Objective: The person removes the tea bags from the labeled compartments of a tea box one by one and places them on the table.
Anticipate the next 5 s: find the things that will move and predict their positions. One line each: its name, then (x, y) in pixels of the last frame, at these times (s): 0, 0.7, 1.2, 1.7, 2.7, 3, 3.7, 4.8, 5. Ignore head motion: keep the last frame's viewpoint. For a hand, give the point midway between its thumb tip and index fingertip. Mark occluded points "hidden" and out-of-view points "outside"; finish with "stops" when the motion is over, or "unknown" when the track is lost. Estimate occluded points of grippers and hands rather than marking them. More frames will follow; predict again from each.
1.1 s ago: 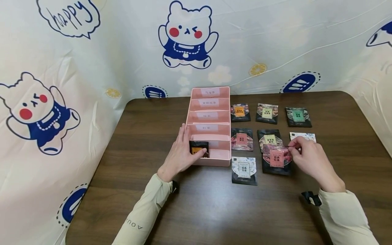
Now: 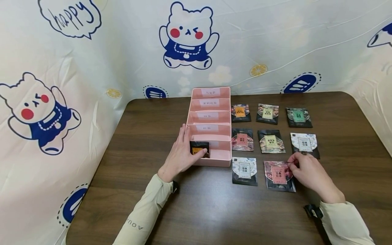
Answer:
black tea bag with orange label: (200, 150) (200, 150) (200, 150) (200, 150) (200, 150) (200, 151) (203, 149) (211, 143) (213, 140)
right hand: (284, 165) (284, 165) (271, 153) (224, 147) (200, 147) (199, 148) (205, 145) (214, 134) (217, 131)

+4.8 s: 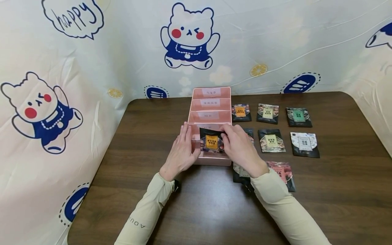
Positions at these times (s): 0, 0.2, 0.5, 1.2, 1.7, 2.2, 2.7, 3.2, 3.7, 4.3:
black tea bag with orange label: (212, 142) (214, 139) (218, 138) (248, 139) (274, 146) (295, 155) (314, 167) (316, 175) (317, 179) (315, 179)
right hand: (215, 133) (218, 130) (222, 129) (253, 129) (281, 136) (302, 143) (320, 154) (318, 162) (319, 167) unknown

